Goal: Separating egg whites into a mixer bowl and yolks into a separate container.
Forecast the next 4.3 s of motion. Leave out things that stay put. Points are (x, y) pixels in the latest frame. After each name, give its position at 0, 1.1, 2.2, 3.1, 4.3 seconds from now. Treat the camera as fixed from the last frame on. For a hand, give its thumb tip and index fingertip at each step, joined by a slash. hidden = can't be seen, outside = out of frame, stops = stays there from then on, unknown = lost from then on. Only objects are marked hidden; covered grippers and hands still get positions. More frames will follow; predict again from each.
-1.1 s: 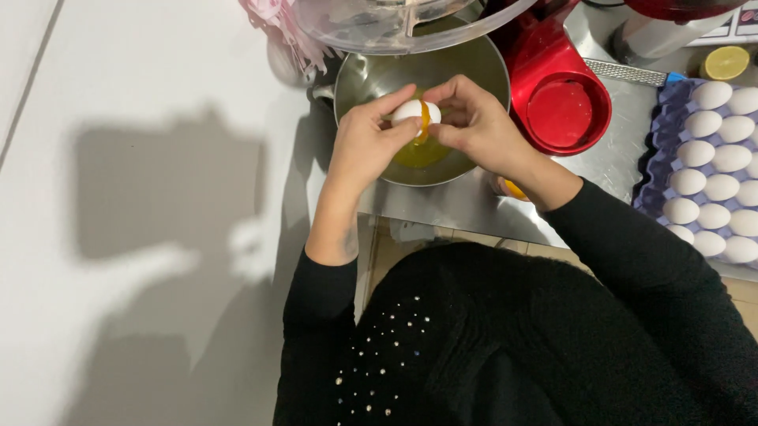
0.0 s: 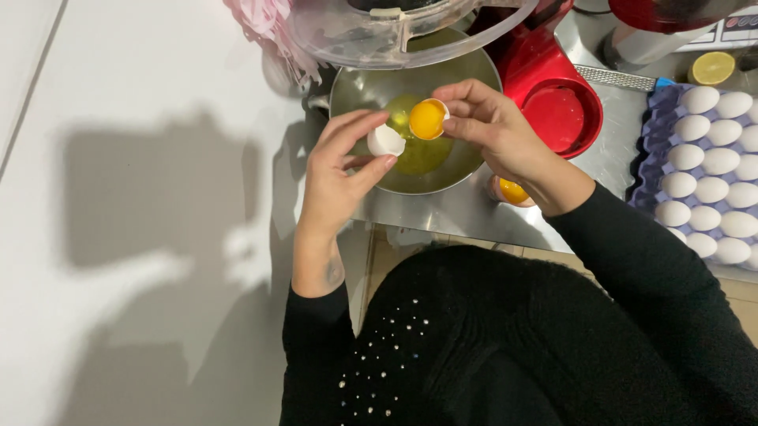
white eggshell half: (385, 141) (410, 155) (412, 157) (399, 154) (405, 147)
white eggshell half: (431, 118) (445, 131) (448, 129) (433, 138) (439, 143)
egg yolk: (426, 120) (437, 133) (414, 154) (403, 153) (423, 146)
left hand: (394, 161)/(386, 115) (417, 173)/(410, 131) (413, 177)/(402, 140) (401, 173)/(394, 135) (419, 164)/(411, 120)
right hand: (447, 123)/(438, 99) (456, 145)/(451, 114) (450, 151)/(446, 116) (442, 162)/(431, 132) (441, 164)/(436, 129)

